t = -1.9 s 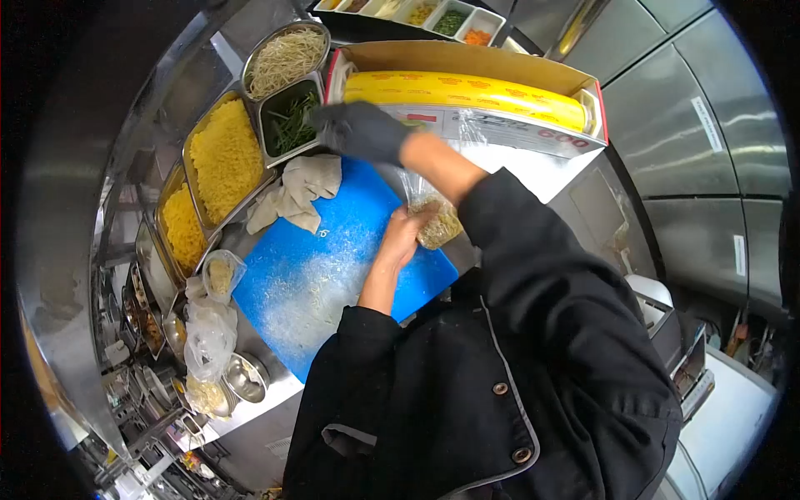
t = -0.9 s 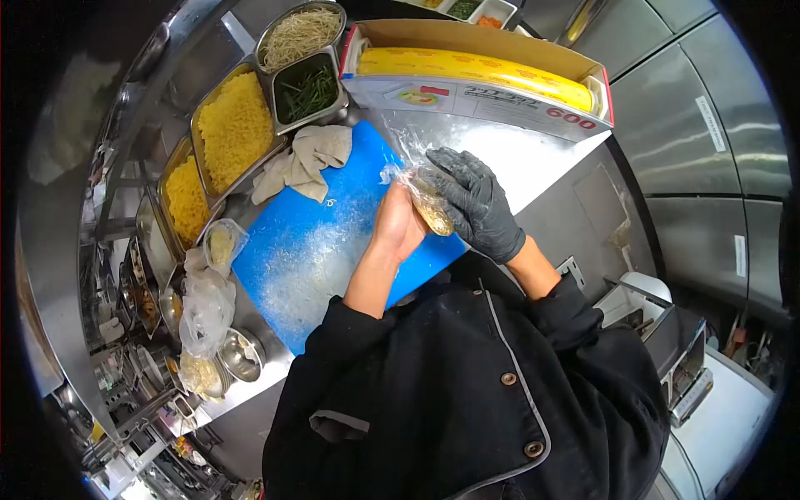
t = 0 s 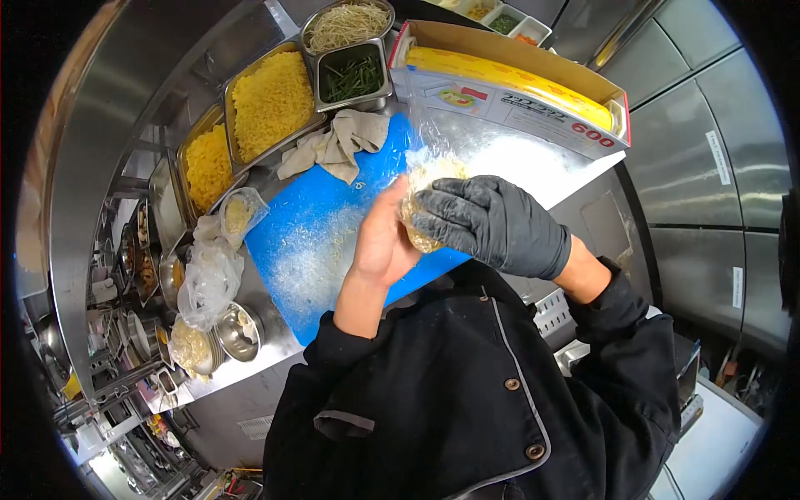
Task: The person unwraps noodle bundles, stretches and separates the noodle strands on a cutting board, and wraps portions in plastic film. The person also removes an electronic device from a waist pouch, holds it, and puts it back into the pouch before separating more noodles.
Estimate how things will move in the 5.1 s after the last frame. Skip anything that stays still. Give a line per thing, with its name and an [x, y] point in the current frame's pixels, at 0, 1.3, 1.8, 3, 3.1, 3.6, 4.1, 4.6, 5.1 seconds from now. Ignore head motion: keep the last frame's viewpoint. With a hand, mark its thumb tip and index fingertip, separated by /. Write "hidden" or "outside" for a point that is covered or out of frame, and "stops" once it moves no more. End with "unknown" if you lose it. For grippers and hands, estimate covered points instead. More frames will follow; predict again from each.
film-wrapped noodle portion: [431, 200] [404, 235] [388, 240] [176, 351] [178, 342] stops
clear plastic bag of noodles: [239, 214] [239, 214] [239, 214] [239, 214] [239, 214] [239, 214] [237, 247] [319, 253] [322, 252]
left hand: [400, 187]/[441, 180] [374, 235]/[396, 222] [377, 254]/[378, 234] [166, 353]/[158, 361] [168, 344]/[158, 350] [183, 298]/[177, 295] [250, 272]/[268, 271] [276, 257]/[280, 257] [295, 264]/[291, 255]
right hand: [459, 239]/[426, 220] [397, 233]/[389, 210] [395, 255]/[373, 247] [324, 252]/[332, 258] [323, 254]/[331, 259] [243, 248]/[249, 236] [242, 259]/[243, 253] [341, 264]/[336, 258] [329, 281]/[316, 263]

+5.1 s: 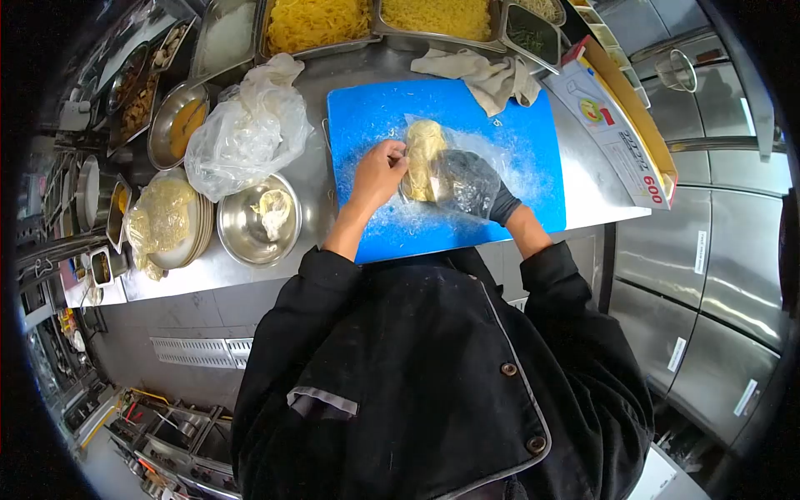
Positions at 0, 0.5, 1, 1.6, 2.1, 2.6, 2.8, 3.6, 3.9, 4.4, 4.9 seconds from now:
clear plastic bag of noodles: [434, 164] [435, 166] [436, 163] [439, 165] [440, 167] [431, 166] [431, 163] [439, 182] [387, 146] [317, 85] [317, 85]
yellow noodle bundle: hidden [447, 192] [474, 169] [556, 152] [525, 173] stops
yellow noodle bundle: hidden hidden hidden hidden hidden hidden hidden [474, 149] [501, 152] [468, 166] [453, 107]
left hand: [407, 161]/[401, 149] [407, 160]/[400, 149] [408, 159]/[401, 148] [406, 156]/[402, 145] [423, 117]/[425, 109] [422, 121]/[417, 120] [428, 118]/[424, 122] [452, 180]/[447, 139] [379, 142]/[383, 111] [439, 171]/[450, 129] [450, 112]/[447, 99]
right hand: [444, 195]/[439, 170] [449, 210]/[442, 181] [471, 182]/[470, 162] [557, 157]/[555, 144] [508, 190]/[502, 173] [450, 154]/[443, 130] [451, 154]/[448, 127] [493, 142]/[481, 132] [513, 145]/[500, 138] [459, 168]/[462, 155] [539, 193]/[547, 179]

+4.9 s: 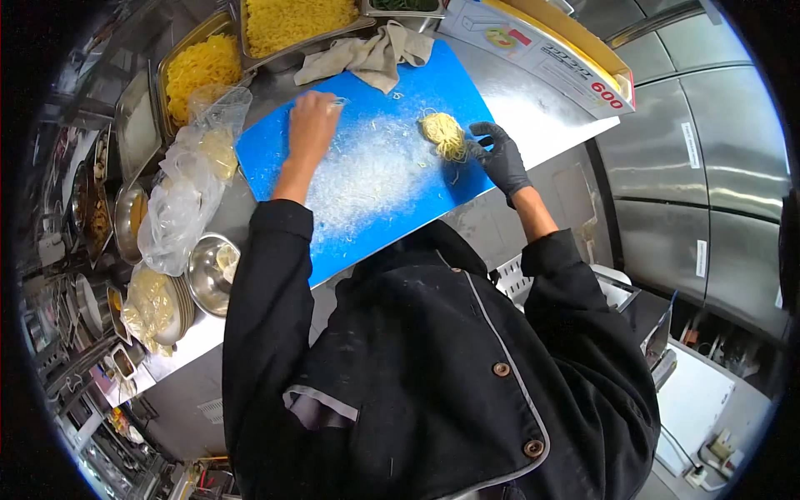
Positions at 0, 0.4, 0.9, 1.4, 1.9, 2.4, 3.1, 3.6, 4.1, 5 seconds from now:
yellow noodle bundle: [444, 135] [439, 125] [420, 151] [424, 158] [413, 145] [403, 144] [409, 155] [415, 133] [399, 152] [409, 158]
left hand: [340, 109]/[332, 98] [417, 143]/[408, 134] [411, 157]/[397, 132] [367, 189]/[348, 169] [402, 138]/[397, 128] [400, 154]/[387, 125] [378, 159]/[365, 146] [391, 139]/[386, 126] [328, 166]/[315, 152] [368, 139]/[371, 130]
right hand: [464, 148]/[471, 130] [444, 131]/[441, 110] [441, 148]/[423, 135] [453, 144]/[444, 127] [423, 128]/[405, 120] [420, 147]/[403, 127] [425, 133]/[422, 123] [444, 137]/[426, 118] [445, 117]/[441, 107] [394, 135]/[390, 125]

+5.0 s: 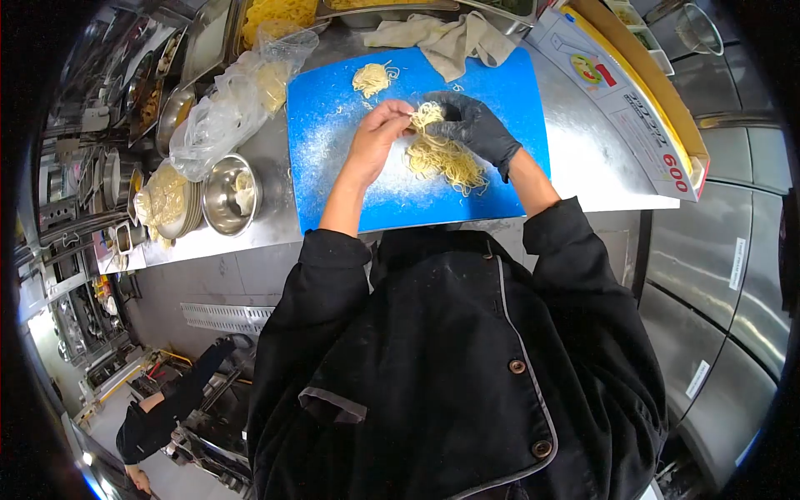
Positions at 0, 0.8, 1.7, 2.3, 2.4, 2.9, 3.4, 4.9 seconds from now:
yellow noodle bundle: [440, 152] [438, 149] [441, 143] [462, 62] [471, 65] [461, 89] [460, 75] [387, 73]
left hand: [405, 120]/[411, 112] [418, 123]/[415, 118] [414, 147]/[415, 133] [406, 115]/[398, 99] [439, 97]/[430, 80] [422, 130]/[416, 103] [398, 104]/[400, 116] [384, 13]/[381, 35]
right hand: [430, 125]/[431, 113] [429, 106]/[424, 97] [450, 149]/[453, 133] [491, 47]/[472, 13] [481, 28]/outside outside [525, 72]/[508, 37] [404, 95]/[392, 58]

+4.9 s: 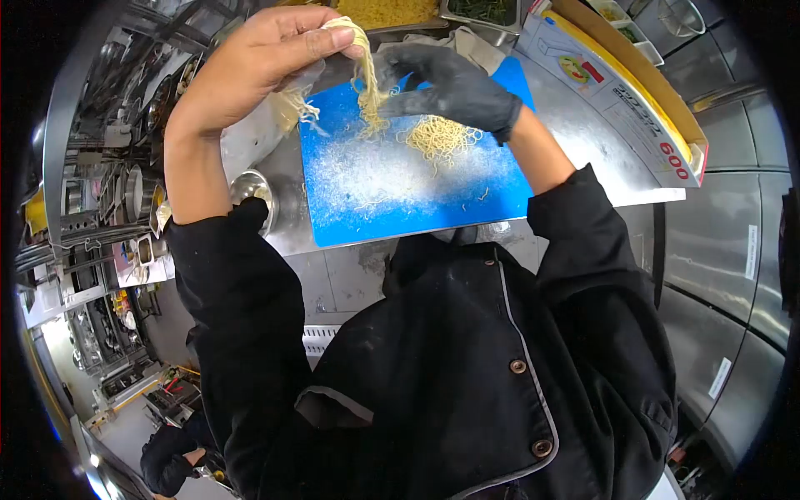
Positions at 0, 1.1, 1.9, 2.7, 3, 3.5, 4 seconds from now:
yellow noodle bundle: [368, 81] [384, 77] [424, 120] [446, 143] [444, 75] [409, 34] [430, 136]
left hand: [355, 34]/[360, 52] [324, 26]/[332, 38] [322, 127]/[323, 133] [432, 136]/[420, 126] [408, 129]/[406, 126] [429, 68]/[436, 61] [389, 112]/[382, 110]
right hand: [387, 100]/[377, 72] [496, 141]/[492, 123] [509, 133]/[492, 125] [453, 111]/[453, 96] [451, 64]/[444, 43] outside [494, 116]/[490, 111]

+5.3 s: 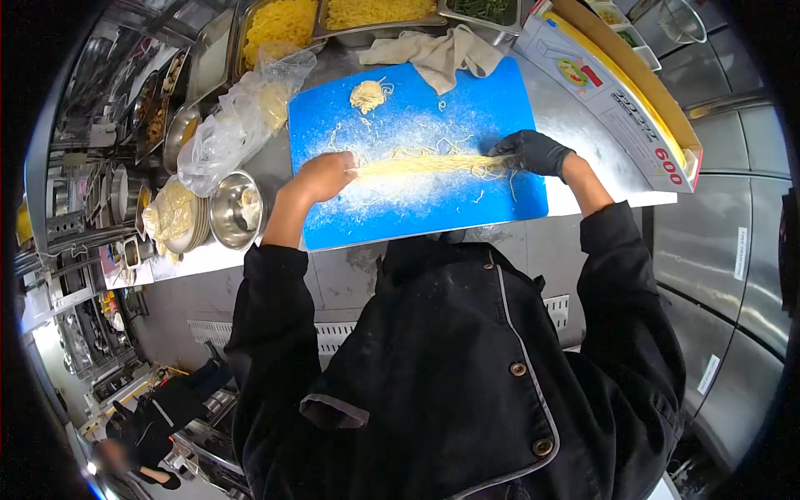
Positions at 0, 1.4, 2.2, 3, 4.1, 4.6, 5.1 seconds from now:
yellow noodle bundle: [368, 96] [402, 75] [424, 59] [432, 75] [415, 69] [424, 59] [423, 57]
left hand: [352, 174]/[347, 169] [380, 49]/[406, 58] [412, 83]/[411, 54] [420, 79]/[438, 67] [403, 47]/[427, 43] [403, 49]/[408, 51] [401, 41]/[411, 40]
right hand: [504, 165]/[499, 154] [424, 54]/[416, 44] [448, 53]/[442, 33] [436, 53]/[429, 34] [432, 67]/[431, 54] [480, 67]/[469, 54] [454, 76]/[446, 54]

